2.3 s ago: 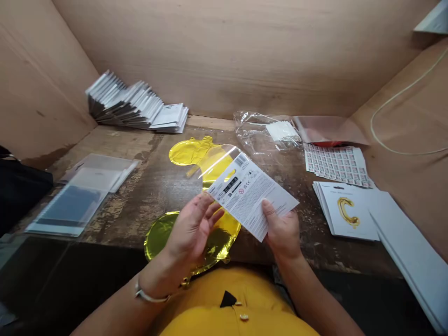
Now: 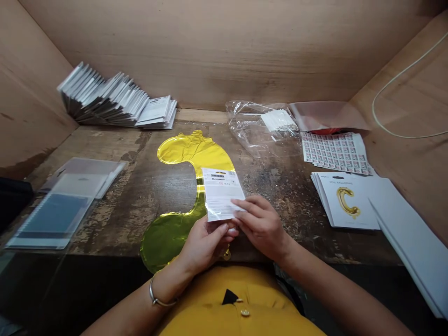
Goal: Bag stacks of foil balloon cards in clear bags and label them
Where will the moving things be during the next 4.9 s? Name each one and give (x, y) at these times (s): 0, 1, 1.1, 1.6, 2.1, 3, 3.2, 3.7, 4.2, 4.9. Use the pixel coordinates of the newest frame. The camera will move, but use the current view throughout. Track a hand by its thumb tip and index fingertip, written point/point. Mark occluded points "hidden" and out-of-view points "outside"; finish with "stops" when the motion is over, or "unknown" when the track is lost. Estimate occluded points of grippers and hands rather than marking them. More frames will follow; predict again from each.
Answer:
balloon card in clear bag: (223, 195) (216, 183) (216, 182) (216, 184) (216, 182) (214, 181) (214, 180) (214, 183) (216, 182) (218, 185)
white plastic straw: hidden hidden hidden hidden hidden (255, 197) (253, 200) (245, 197) hidden hidden
left hand: (234, 223)/(232, 217) (226, 207)/(226, 186) (226, 206)/(224, 185) (225, 205)/(221, 185) (224, 206)/(221, 185) (226, 199)/(222, 186) (225, 195)/(221, 186) (223, 205)/(222, 184) (220, 207)/(224, 188) (201, 214)/(211, 213)
right hand: (239, 216)/(234, 210) (268, 139)/(264, 133) (267, 136)/(264, 129) (267, 132)/(267, 127) (267, 131)/(273, 130) (274, 211)/(274, 214) (272, 214)/(270, 217) (250, 204)/(250, 204) (242, 197)/(244, 197) (239, 203)/(235, 201)

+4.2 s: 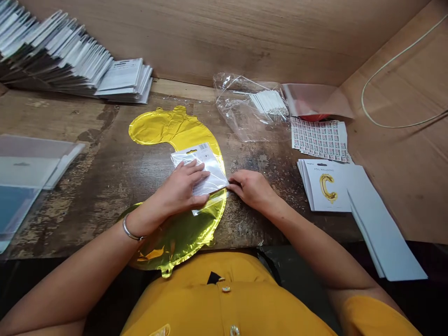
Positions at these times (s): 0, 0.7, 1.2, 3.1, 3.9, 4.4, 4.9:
balloon card in clear bag: (200, 169) (202, 174) (199, 173) (215, 183) (215, 178) (211, 174) (178, 175)
left hand: (205, 196)/(210, 176) (184, 204)/(195, 203) (183, 213)/(196, 204) (212, 210)/(212, 208) (200, 188)/(200, 175) (199, 193)/(202, 166) (177, 213)/(186, 170)
right hand: (228, 185)/(230, 185) (225, 191)/(221, 189) (199, 213)/(193, 209) (283, 272)/(286, 283) (233, 195)/(232, 195) (219, 175)/(218, 170) (197, 172)/(195, 168)

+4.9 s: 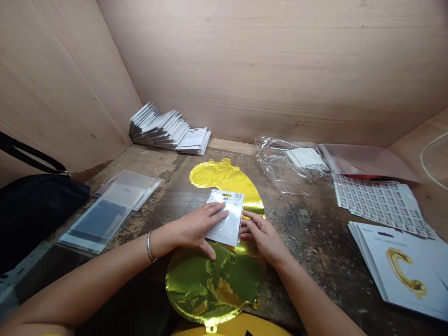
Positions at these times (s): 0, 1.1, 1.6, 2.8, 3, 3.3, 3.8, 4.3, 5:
balloon card in clear bag: (225, 217) (194, 137) stops
gold foil letter C balloon: (245, 196) (251, 202) (251, 216) (256, 216) (260, 192) (247, 204) (271, 183) (249, 281) (240, 231)
left hand: (217, 254)/(229, 212) (212, 221)/(212, 210) (218, 219)/(208, 232) (220, 243)/(210, 245) (221, 245)/(209, 240) (243, 233)/(246, 215) (234, 206)/(237, 197) (249, 253)/(261, 242) (225, 262)/(230, 253)
right hand: (242, 218)/(237, 212) (252, 249)/(244, 231) (259, 260)/(256, 235) (264, 224)/(262, 224) (272, 188)/(272, 188) (257, 196)/(261, 204) (313, 181)/(300, 173) outside/(255, 322) (233, 197)/(234, 200)

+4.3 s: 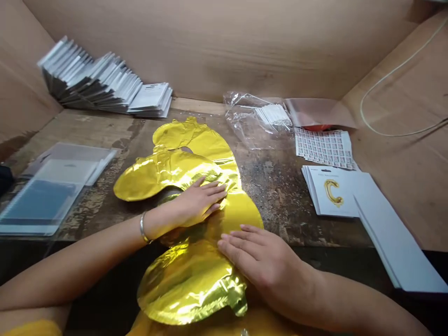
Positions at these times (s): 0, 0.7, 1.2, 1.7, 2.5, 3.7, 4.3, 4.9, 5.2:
gold foil letter C balloon: (214, 219) (212, 186) (206, 180) (203, 180) (203, 180) (198, 178) (198, 171) (215, 177) (214, 183)
left hand: (219, 203)/(230, 193) (197, 215)/(202, 208) (195, 214)/(202, 208) (179, 191)/(184, 176) (204, 234)/(212, 211) (162, 171)/(151, 153) (162, 151)/(160, 152) (213, 212)/(212, 214) (210, 223)/(212, 222)
right hand: (240, 255)/(219, 246) (202, 158)/(204, 161) (191, 158)/(191, 158) (192, 169)/(187, 153) (215, 220)/(209, 188) (216, 206)/(200, 194) (219, 202)/(205, 187) (250, 206)/(250, 180) (237, 207)/(227, 201)

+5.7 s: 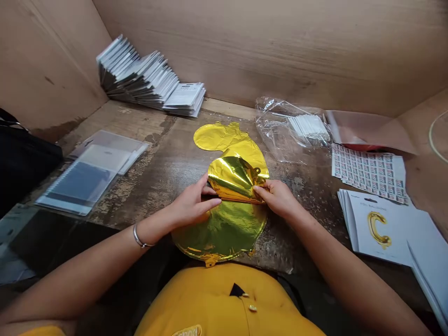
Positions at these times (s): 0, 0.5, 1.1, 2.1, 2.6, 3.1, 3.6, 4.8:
gold foil letter C balloon: (236, 179) (240, 180) (235, 177) (237, 197) (238, 187) (239, 188) (243, 203) (243, 206)
left hand: (221, 202)/(219, 176) (232, 186)/(235, 173) (218, 174)/(218, 157) (219, 207)/(219, 208) (218, 190)/(218, 190) (222, 198)/(232, 198) (244, 228)/(244, 222) (229, 214)/(232, 214)
right hand: (255, 188)/(260, 199) (254, 187)/(259, 196) (234, 201)/(233, 180) (252, 222)/(243, 208) (251, 197)/(255, 205) (252, 194)/(255, 198) (255, 217)/(248, 212) (259, 219)/(253, 221)

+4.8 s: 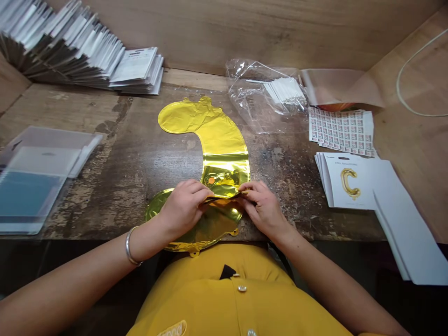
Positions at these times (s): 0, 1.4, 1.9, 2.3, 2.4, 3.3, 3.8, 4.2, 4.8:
gold foil letter C balloon: (224, 187) (373, 179) (433, 234) (324, 194) (300, 185) hidden hidden hidden hidden
white folded card with gold C: (349, 182) (349, 182) (344, 172) (243, 185) (221, 188) (220, 190) (217, 195) (225, 187) (201, 180)
left hand: (210, 198)/(213, 197) (270, 152)/(278, 143) (347, 170)/(358, 168) (229, 167)/(243, 158) (193, 170)/(205, 161) (193, 201)/(205, 183) (199, 178)/(199, 166) (206, 187)/(209, 173) (185, 189)/(185, 181)
right hand: (241, 196)/(236, 200) (390, 199)/(371, 195) outside/(422, 243) unknown

